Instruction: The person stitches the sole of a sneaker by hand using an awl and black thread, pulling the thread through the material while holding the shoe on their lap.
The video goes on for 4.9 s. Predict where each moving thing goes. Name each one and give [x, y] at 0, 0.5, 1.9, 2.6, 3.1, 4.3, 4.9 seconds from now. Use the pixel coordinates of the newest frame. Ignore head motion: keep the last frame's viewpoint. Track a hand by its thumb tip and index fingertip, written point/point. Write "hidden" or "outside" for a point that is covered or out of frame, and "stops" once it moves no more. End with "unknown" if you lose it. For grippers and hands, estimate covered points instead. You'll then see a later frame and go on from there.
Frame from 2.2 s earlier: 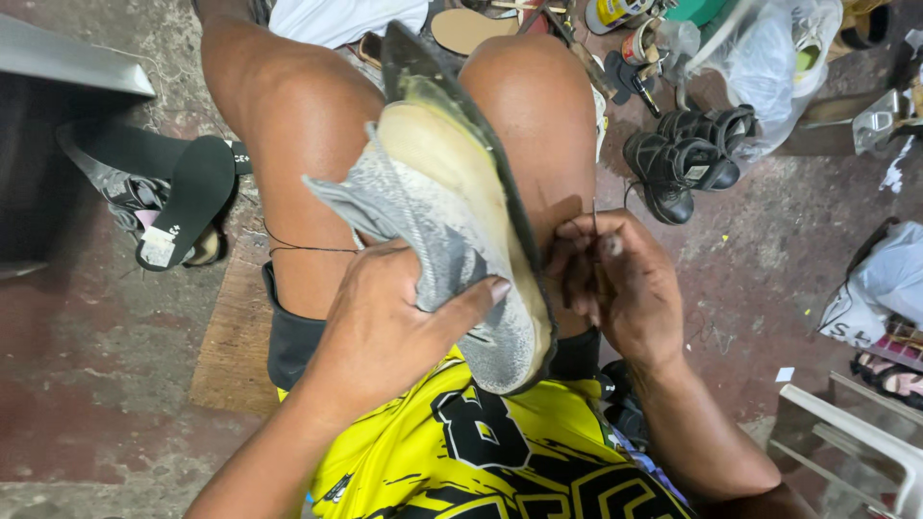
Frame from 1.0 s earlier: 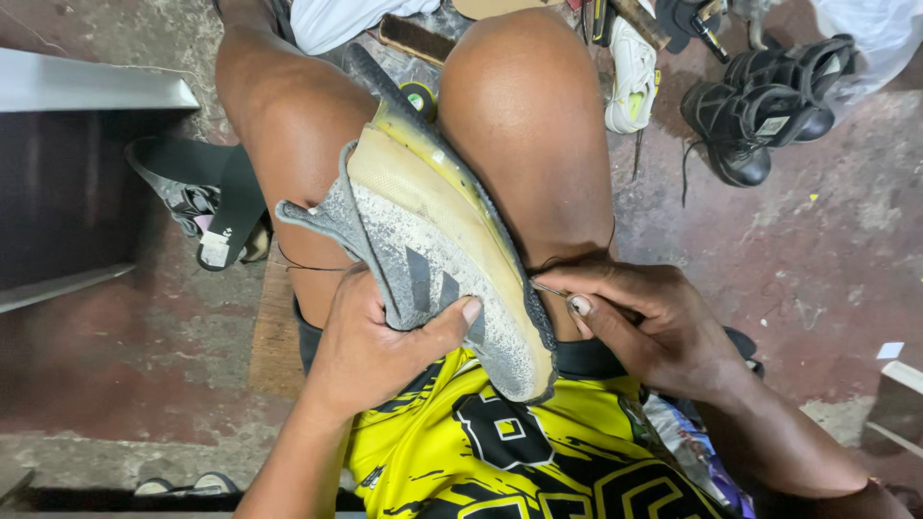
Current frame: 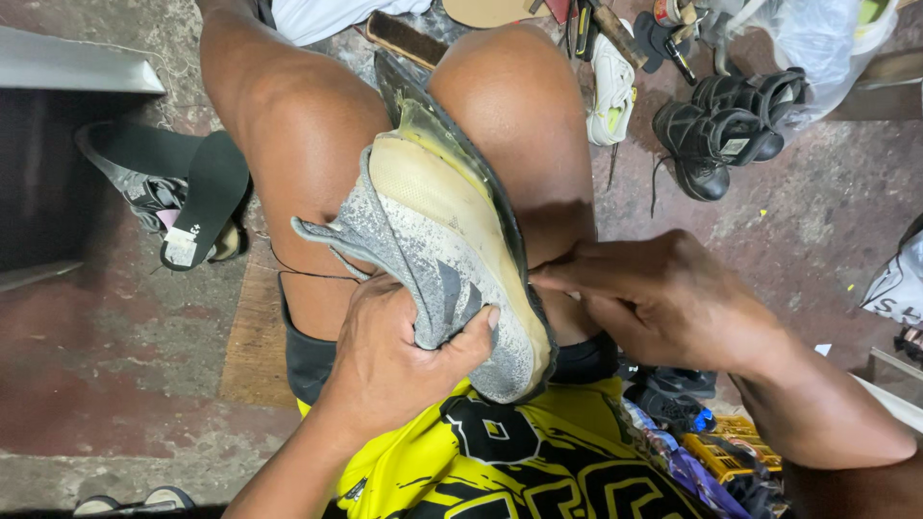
grey knit sneaker with loose black sole: [450, 245] [454, 247] [445, 239] [450, 238] [459, 248] [499, 242] [516, 248]
wooden-handled stitching awl: [574, 294] [582, 282] [562, 277] [581, 279] [596, 280] [621, 268] [632, 277]
black thread: [303, 271] [303, 271] hidden hidden [325, 282] [375, 319] [261, 327]
left hand: [488, 322]/[477, 312] [493, 325]/[472, 309] [516, 316]/[487, 285] [515, 323]/[485, 288] [258, 288]/[262, 297] [358, 286]/[342, 284] [444, 325]/[460, 290]
right hand: [594, 295]/[543, 277] [588, 278]/[556, 276] [587, 301]/[548, 273] [567, 281]/[569, 281] [572, 290]/[556, 286] [591, 281]/[593, 271] [611, 284]/[603, 276]

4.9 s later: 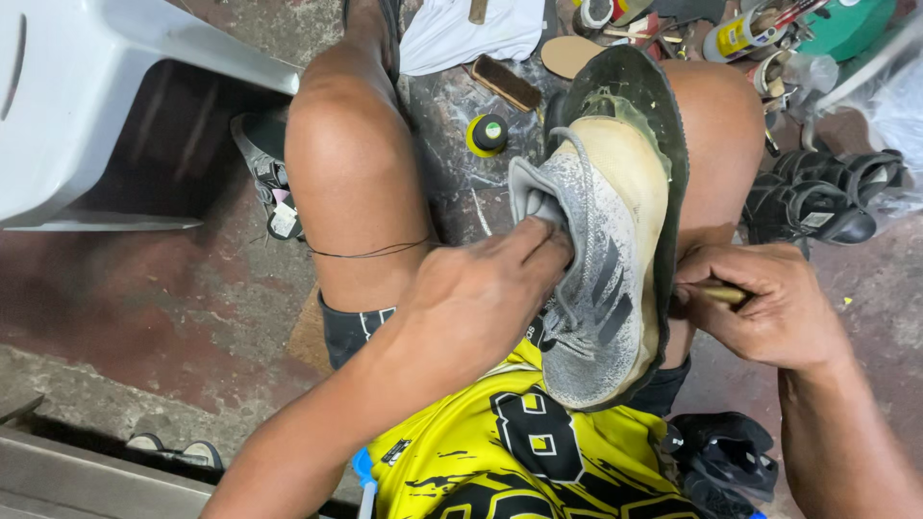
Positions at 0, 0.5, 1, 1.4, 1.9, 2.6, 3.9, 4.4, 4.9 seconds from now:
grey knit sneaker with loose black sole: [606, 238] [587, 235] [593, 241] [568, 248] [556, 241] [546, 243] [616, 214] [622, 180] [632, 178]
wooden-handled stitching awl: [714, 293] [709, 287] [708, 288] [684, 290] [640, 295] hidden hidden hidden hidden
black thread: [378, 251] [521, 255] [524, 268] [502, 259] [582, 251] [686, 241] [656, 284] [716, 286] [788, 289]
left hand: [535, 281]/[557, 251] [523, 265]/[513, 255] [507, 234]/[510, 262] [534, 259]/[536, 261] [552, 282]/[564, 270] [546, 283]/[549, 246] [619, 287]/[618, 262] [724, 266]/[728, 252] [717, 279]/[761, 231]
right hand: [690, 298]/[684, 287] [675, 292]/[673, 289] [674, 291]/[677, 286] [664, 299]/[661, 286] [644, 299]/[645, 284] [657, 302]/[658, 285] [694, 293]/[749, 306] [703, 344]/[727, 337] [914, 321]/[881, 360]

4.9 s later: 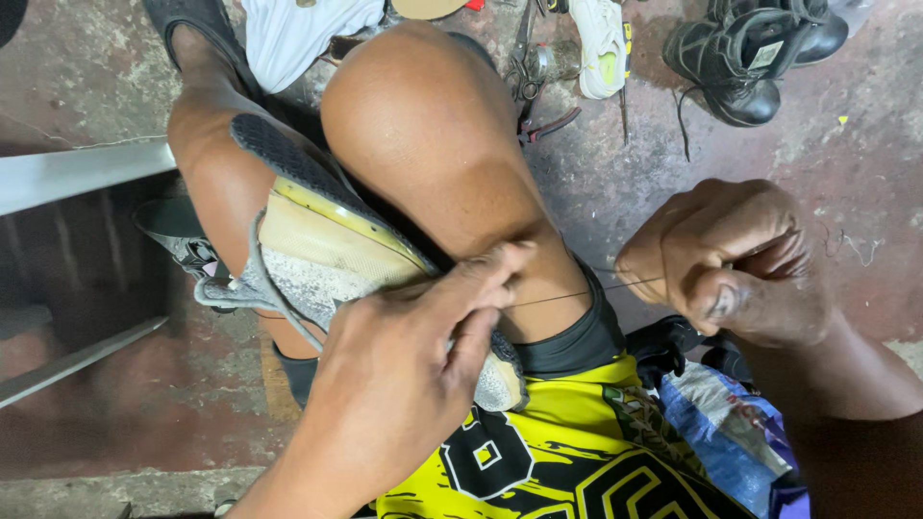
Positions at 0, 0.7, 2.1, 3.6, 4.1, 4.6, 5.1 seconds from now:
grey knit sneaker with loose black sole: [339, 257] [336, 256] [413, 276] [402, 281] [397, 284] [374, 287] [383, 286]
wooden-handled stitching awl: hidden [748, 47] [545, 293] [524, 284] [522, 292] [512, 299] [524, 305]
black thread: [577, 293] [551, 204] [502, 310] [497, 301] [505, 297] [506, 280] [516, 275]
left hand: [494, 312]/[514, 247] [508, 346]/[485, 180] [162, 346]/[218, 376] [199, 386]/[230, 415] [317, 354]/[280, 340] [174, 329]/[161, 382] [372, 347]/[371, 327]
right hand: [714, 291]/[723, 322] [690, 80]/[700, 81] [495, 343]/[505, 277] [482, 339]/[481, 259] [479, 344]/[474, 266] [469, 351]/[461, 274] [488, 374]/[470, 243]

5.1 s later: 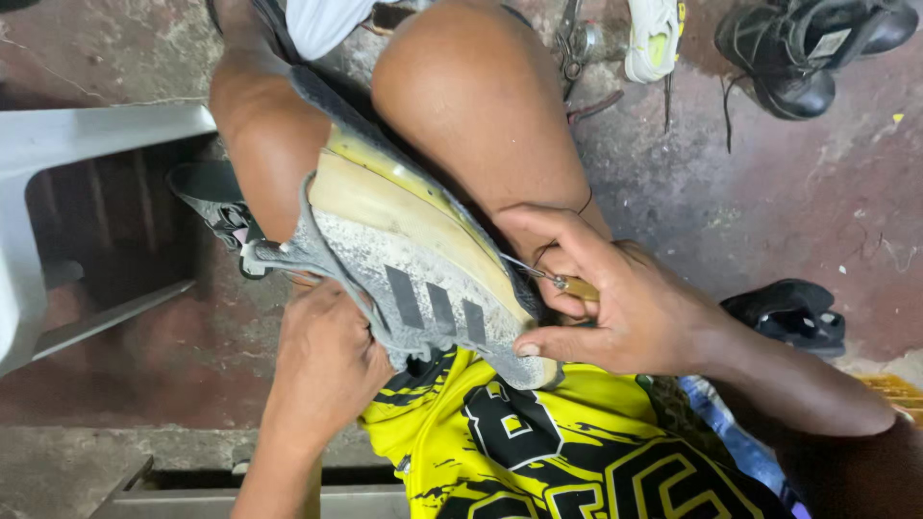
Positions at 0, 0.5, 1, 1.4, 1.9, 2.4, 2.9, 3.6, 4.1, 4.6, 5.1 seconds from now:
grey knit sneaker with loose black sole: [418, 257] [414, 254] [428, 262] [416, 264] [408, 255] [401, 253] [392, 264] [396, 255] [405, 260] [405, 266] [413, 263]
wooden-handled stitching awl: [562, 283] [549, 294] [626, 237] [562, 241] [508, 197] [474, 183] [604, 238] [559, 299] [574, 287] [533, 280] [548, 262]
black thread: [555, 252] [564, 259] [574, 266] [546, 276] [543, 259] [540, 245] [537, 233] [576, 217] [576, 217] hidden hidden
left hand: [405, 318]/[403, 298] [408, 311]/[406, 293] [397, 348]/[414, 308] [431, 329]/[430, 287] [435, 323]/[432, 283] [421, 316]/[421, 279] [440, 322]/[426, 296] [425, 315]/[424, 287] [440, 316]/[438, 302] [449, 323]/[440, 314] [451, 327]/[444, 311]
right hand: [522, 350]/[509, 218] [529, 338]/[509, 242] [629, 230]/[618, 260] [562, 233]/[564, 258] [466, 203]/[491, 231] [444, 177]/[473, 212] [598, 210]/[567, 208] [538, 300]/[501, 277] [555, 287]/[512, 261] [550, 278]/[511, 265] [547, 262]/[514, 265]

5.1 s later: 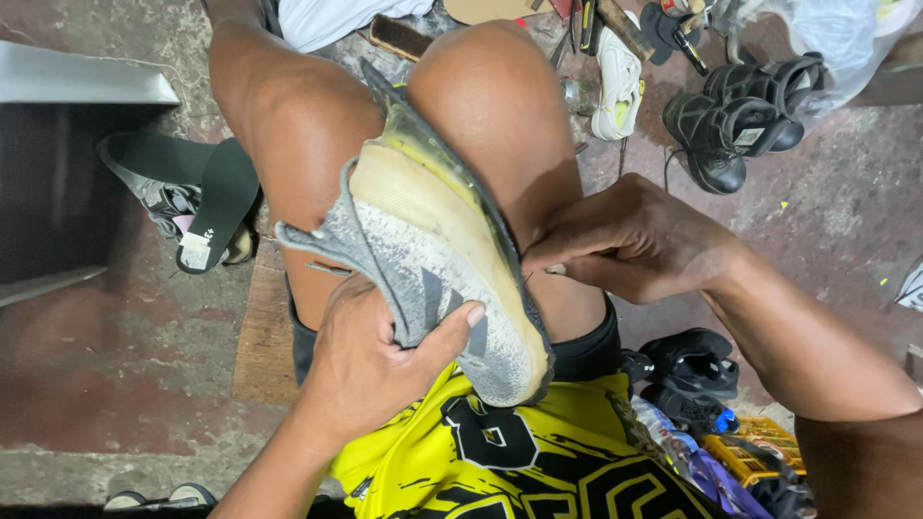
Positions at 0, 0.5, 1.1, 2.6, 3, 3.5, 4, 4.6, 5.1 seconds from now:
grey knit sneaker with loose black sole: [440, 252] [437, 249] [436, 249] [449, 247] [474, 236] [458, 252] [461, 255] [443, 263] [434, 258]
wooden-handled stitching awl: [565, 267] [548, 279] [546, 282] [575, 266] [596, 274] [587, 279] [592, 279] [537, 292] [551, 278]
black thread: hidden hidden hidden [287, 272] [303, 284] [322, 299] hidden hidden hidden
left hand: [475, 319]/[463, 304] [493, 332]/[458, 280] [494, 332]/[460, 277] [346, 324]/[340, 323] [347, 278]/[383, 282] [335, 358]/[320, 339] [382, 283]/[384, 302] [430, 299]/[448, 285] [436, 301]/[454, 279]
right hand: [562, 268]/[534, 267] [560, 281]/[530, 274] [557, 283]/[529, 279] [548, 277]/[552, 274] [571, 282]/[564, 272] [553, 285]/[553, 279] [554, 286]/[556, 278] [528, 294]/[535, 280] [520, 291]/[525, 280]

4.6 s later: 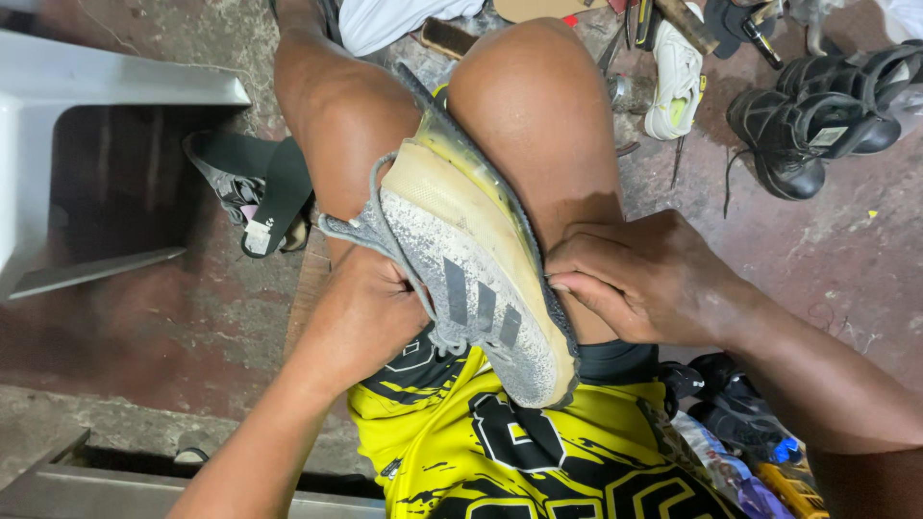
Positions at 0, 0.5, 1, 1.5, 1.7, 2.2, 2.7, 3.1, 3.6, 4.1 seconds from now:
grey knit sneaker with loose black sole: [473, 252] [464, 247] [467, 243] [470, 247] [474, 246] [464, 207] [479, 193] [458, 201] [479, 187] [479, 182]
wooden-handled stitching awl: [565, 285] [581, 274] [595, 263] [607, 254] [690, 220] [659, 251] [674, 262] [708, 245] [864, 93] [598, 286]
black thread: hidden hidden hidden [581, 261] [604, 250] [634, 261] [622, 252] [626, 263] [619, 216] [639, 195]
left hand: [458, 286]/[477, 274] [464, 289]/[482, 269] [459, 291]/[477, 261] [456, 288]/[469, 263] [432, 287]/[442, 296] [603, 296]/[615, 244] [576, 260]/[587, 214] [585, 298]/[613, 185] [609, 312]/[614, 155] [607, 300]/[626, 175]
right hand: [556, 287]/[563, 274] [548, 284]/[553, 273] [590, 279]/[585, 262] [579, 280]/[644, 244] [642, 248]/[723, 241] [625, 276]/[701, 266] [634, 288]/[614, 220] [659, 269]/[650, 274] [822, 74]/[832, 82] [621, 277]/[603, 234]

